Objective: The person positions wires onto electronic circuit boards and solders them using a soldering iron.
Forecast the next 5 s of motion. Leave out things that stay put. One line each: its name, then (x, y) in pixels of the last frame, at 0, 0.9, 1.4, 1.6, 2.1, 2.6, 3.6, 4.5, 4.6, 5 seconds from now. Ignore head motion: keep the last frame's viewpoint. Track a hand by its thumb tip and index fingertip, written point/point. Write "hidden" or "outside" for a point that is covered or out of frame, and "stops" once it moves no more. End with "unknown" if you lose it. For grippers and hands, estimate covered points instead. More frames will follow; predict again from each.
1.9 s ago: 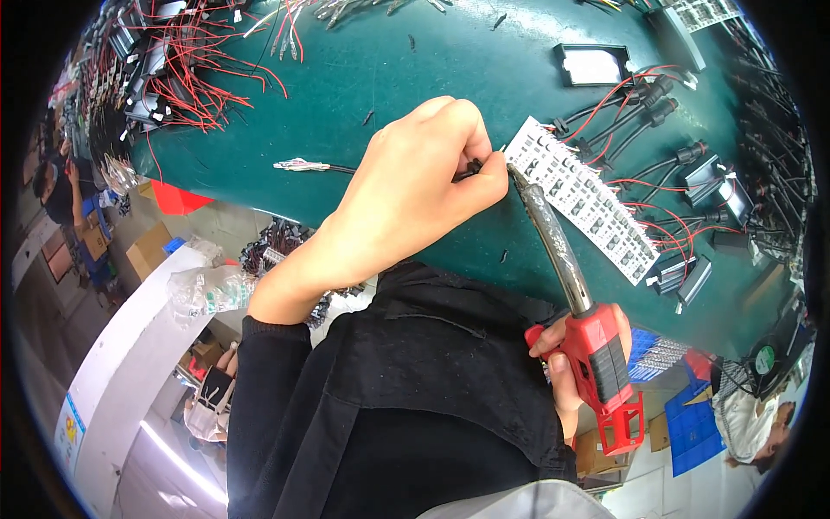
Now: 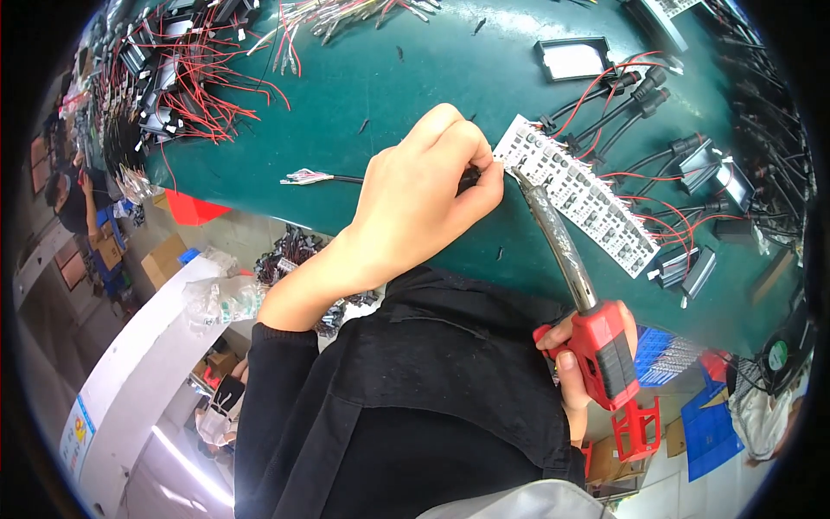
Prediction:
red soldering gun: (593, 322) (602, 331) (627, 336) (641, 331) (647, 334) (597, 334) (637, 346) (642, 340) (617, 338) (601, 328)
black multi-wire cable: (355, 180) (353, 173) (351, 171) (363, 170) (384, 171) (393, 169) (389, 168) (388, 180) stops
left hand: (489, 170)/(475, 165) (483, 165)/(469, 161) (489, 163)/(484, 163) (497, 175)/(495, 167) (515, 185)/(521, 180) (518, 181)/(518, 177) (515, 181)/(518, 176) (510, 184)/(510, 179) stops
right hand: (559, 353)/(613, 298) (563, 363)/(632, 307) (589, 370)/(655, 303) (610, 364)/(661, 293) (614, 369)/(673, 289) (561, 361)/(620, 314) (601, 376)/(652, 322) (615, 381)/(665, 301) (585, 377)/(644, 312) (569, 360)/(627, 312)

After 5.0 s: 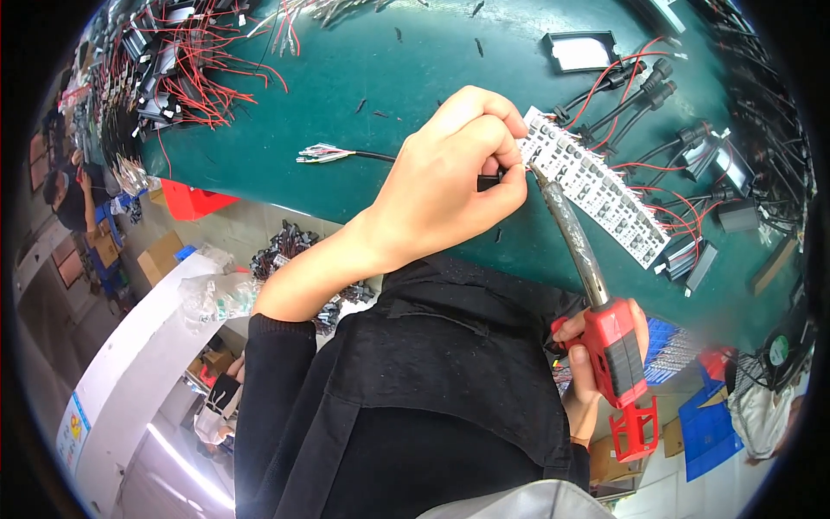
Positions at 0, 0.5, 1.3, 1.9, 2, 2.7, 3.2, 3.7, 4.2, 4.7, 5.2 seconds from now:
red soldering gun: (604, 315) (603, 317) (692, 317) (732, 382) (737, 406) (664, 272) (629, 279) (622, 303) (611, 289) (612, 293) (637, 305)
black multi-wire cable: (386, 158) (384, 158) (382, 158) (420, 106) stops
black multi-wire cable: hidden hidden hidden hidden outside (568, 287) (514, 263) (503, 149) (505, 151) stops
left hand: (514, 167)/(511, 161) (514, 167)/(510, 163) (517, 170)/(510, 165) outside outside (536, 285)/(567, 263) (546, 258)/(542, 252) (522, 134)/(511, 134) (512, 132)/(504, 137) stops
right hand: (571, 349)/(630, 299) (573, 348)/(629, 302) (660, 353)/(710, 286) (703, 403)/(722, 364) (699, 423)/(724, 388) (597, 304)/(664, 247) (560, 314)/(643, 265) (582, 340)/(645, 276) (574, 326)/(631, 273) (575, 326)/(633, 273) (595, 336)/(648, 280)

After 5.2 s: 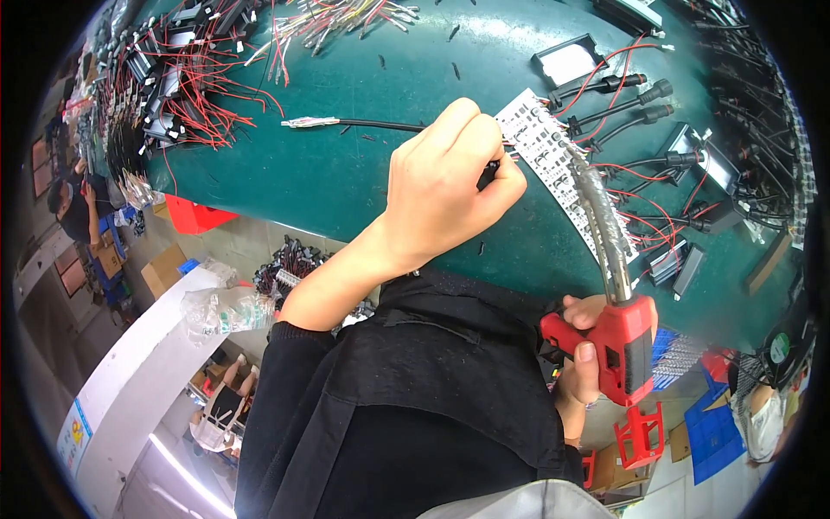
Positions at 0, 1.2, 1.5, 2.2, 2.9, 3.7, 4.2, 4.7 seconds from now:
red soldering gun: (621, 311) (600, 311) (597, 310) (636, 328) (622, 323) (645, 321) (614, 330) (596, 321)
black multi-wire cable: (488, 174) (514, 170) (516, 170) (511, 171) (508, 171) (493, 176) hidden hidden
left hand: (494, 150)/(485, 155) (511, 159)/(504, 161) (513, 156)/(503, 158) (511, 156)/(501, 157) (510, 156)/(500, 154) (514, 173)/(520, 165) (507, 168)/(516, 169) (511, 169)/(524, 169)
right hand: (579, 343)/(633, 286) (562, 341)/(617, 289) (562, 338)/(620, 288) (595, 351)/(646, 303) (584, 348)/(636, 294) (614, 353)/(660, 287) (576, 364)/(645, 311) (558, 348)/(617, 300)

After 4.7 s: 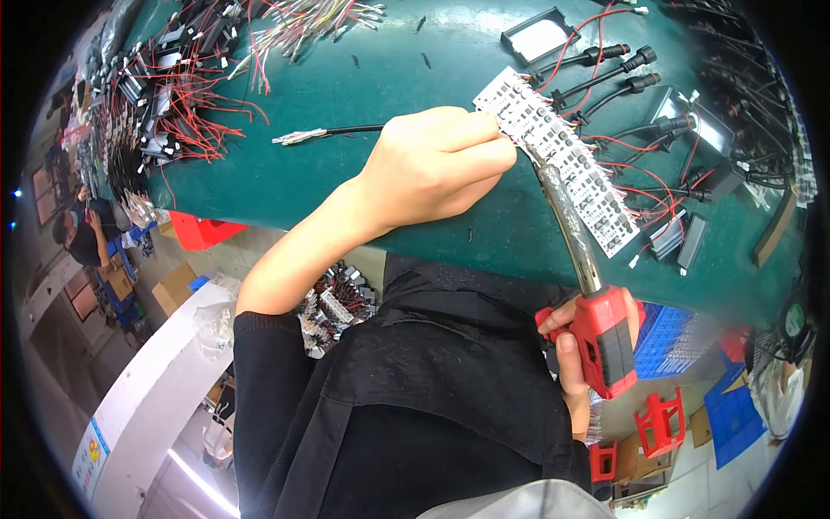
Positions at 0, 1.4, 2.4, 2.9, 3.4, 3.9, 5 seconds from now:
red soldering gun: (597, 301) (627, 312) (649, 297) (612, 296) (600, 286) (615, 297) (663, 320)
black multi-wire cable: hidden hidden (479, 151) (474, 154) (483, 152) (372, 191) (419, 172)
left hand: (490, 151)/(502, 149) (493, 148)/(505, 142) (504, 152)/(502, 141) (502, 140)/(498, 136) (506, 138)/(498, 135) (506, 135)/(501, 133) outside
right hand: (559, 333)/(616, 278) (586, 344)/(640, 282) (614, 333)/(663, 255) (576, 333)/(636, 269) (564, 321)/(618, 266) (573, 331)/(639, 271) (625, 350)/(657, 297)

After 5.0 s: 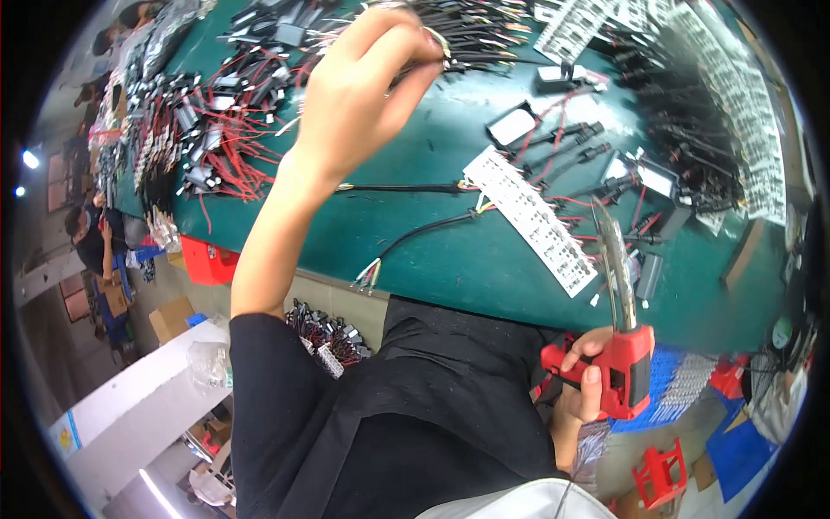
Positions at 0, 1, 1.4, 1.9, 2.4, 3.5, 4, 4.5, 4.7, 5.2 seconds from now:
red soldering gun: (625, 340) (593, 296) (584, 296) (582, 327) (576, 324) (575, 325) (572, 321) (575, 319) (589, 325) (585, 327)
black multi-wire cable: (434, 39) (438, 281) (477, 303) (393, 222) stops
left hand: (436, 64)/(440, 53) (515, 334)/(524, 313) (500, 296)/(506, 291) (481, 210)/(478, 209) (483, 204)/(476, 209) stops
right hand: (591, 367)/(619, 323) (533, 331)/(608, 276) (531, 335)/(592, 281) (554, 363)/(598, 308) (545, 358)/(593, 302) (542, 360)/(587, 307) (542, 354)/(588, 304) (546, 354)/(590, 301) (555, 359)/(604, 304) (553, 358)/(600, 305)

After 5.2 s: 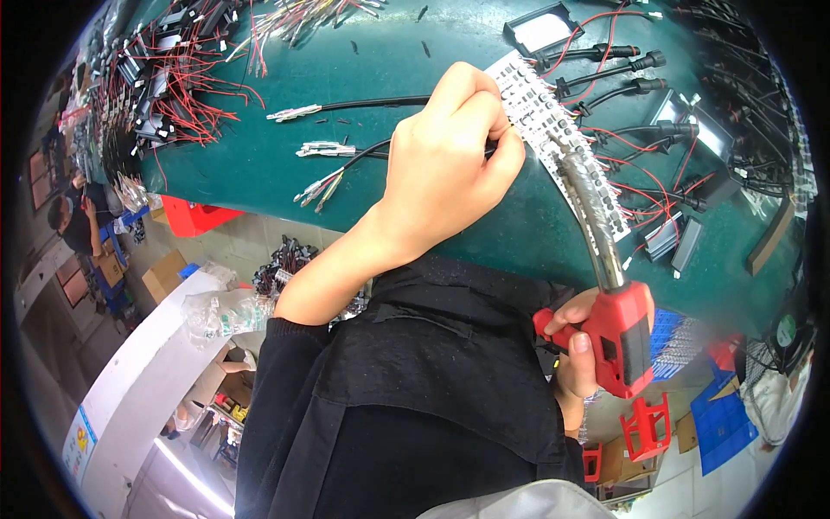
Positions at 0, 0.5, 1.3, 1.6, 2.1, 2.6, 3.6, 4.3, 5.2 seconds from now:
red soldering gun: (615, 298) (649, 307) (602, 301) (598, 291) (602, 296) (613, 306) (612, 317) (594, 302) (658, 315)
black multi-wire cable: (380, 156) (381, 156) (397, 162) (398, 164) (398, 163) (399, 163) (395, 146) stops
left hand: (508, 127)/(493, 133) (505, 128)/(493, 133) (516, 128)/(501, 134) (518, 130)/(503, 135) (516, 129)/(501, 135) (516, 129)/(503, 134) (526, 148)/(511, 145) (525, 146)/(513, 144) (526, 156)/(522, 142)
right hand: (575, 333)/(633, 273) (615, 343)/(642, 290) (562, 334)/(621, 279) (561, 327)/(619, 274) (563, 330)/(623, 277) (573, 335)/(628, 282) (579, 348)/(633, 294) (560, 331)/(616, 291) (635, 356)/(668, 282)

